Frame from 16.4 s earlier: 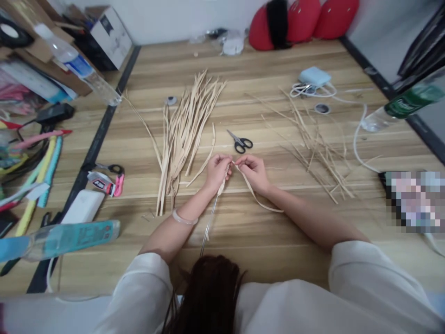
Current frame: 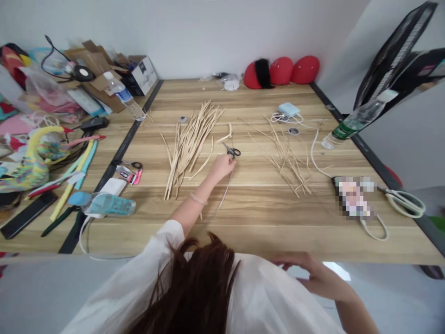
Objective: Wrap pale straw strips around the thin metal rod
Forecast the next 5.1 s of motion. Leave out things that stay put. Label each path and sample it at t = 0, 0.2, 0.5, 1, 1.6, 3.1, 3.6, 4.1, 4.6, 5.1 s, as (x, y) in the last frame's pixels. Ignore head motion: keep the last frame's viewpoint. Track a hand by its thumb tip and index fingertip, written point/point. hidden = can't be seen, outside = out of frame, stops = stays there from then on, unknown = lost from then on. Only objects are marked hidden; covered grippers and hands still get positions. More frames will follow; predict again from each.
thin metal rod with straw-wrapped end: (230, 172) (230, 163) (232, 160) (231, 158) (232, 159) (221, 155) (229, 160) (229, 160) (225, 162) (224, 161)
pale straw strip: (222, 139) (221, 139) (222, 139) (233, 134) (238, 141) (238, 136) (244, 139) stops
left hand: (236, 162)/(233, 166) (237, 149)/(234, 153) (233, 145)/(231, 149) (233, 151)/(231, 155) (235, 152)/(233, 154) (227, 143)/(227, 142) (239, 147)/(238, 147) (235, 145)/(239, 147) (232, 145)/(235, 148) (232, 142)/(235, 146)
right hand: (283, 268)/(271, 254) (264, 204)/(261, 202) (241, 147)/(241, 148) (236, 141)/(235, 140) (240, 139)/(239, 139) (236, 141)/(236, 142) (244, 132)/(241, 136) (241, 134)/(237, 138) (242, 137)/(243, 138) (240, 137)/(239, 139)

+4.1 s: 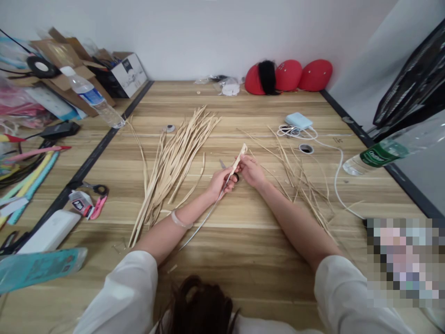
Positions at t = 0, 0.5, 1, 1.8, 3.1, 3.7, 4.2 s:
thin metal rod with straw-wrapped end: (224, 188) (218, 191) (218, 189) (214, 184) (212, 186) (206, 208) (209, 209)
pale straw strip: (243, 161) (247, 162) (245, 161) (242, 165) (231, 173) (229, 199) (231, 199)
left hand: (233, 168)/(238, 171) (229, 168)/(233, 173) (228, 164)/(232, 169) (223, 156)/(225, 154) (225, 158)/(224, 162) (225, 177)/(225, 179) (229, 178)/(227, 180)
right hand: (240, 156)/(236, 159) (242, 159)/(244, 158) (240, 158)/(238, 159) (236, 160)/(235, 158) (237, 159)/(231, 163) (233, 165)/(233, 173) (231, 165)/(232, 175)

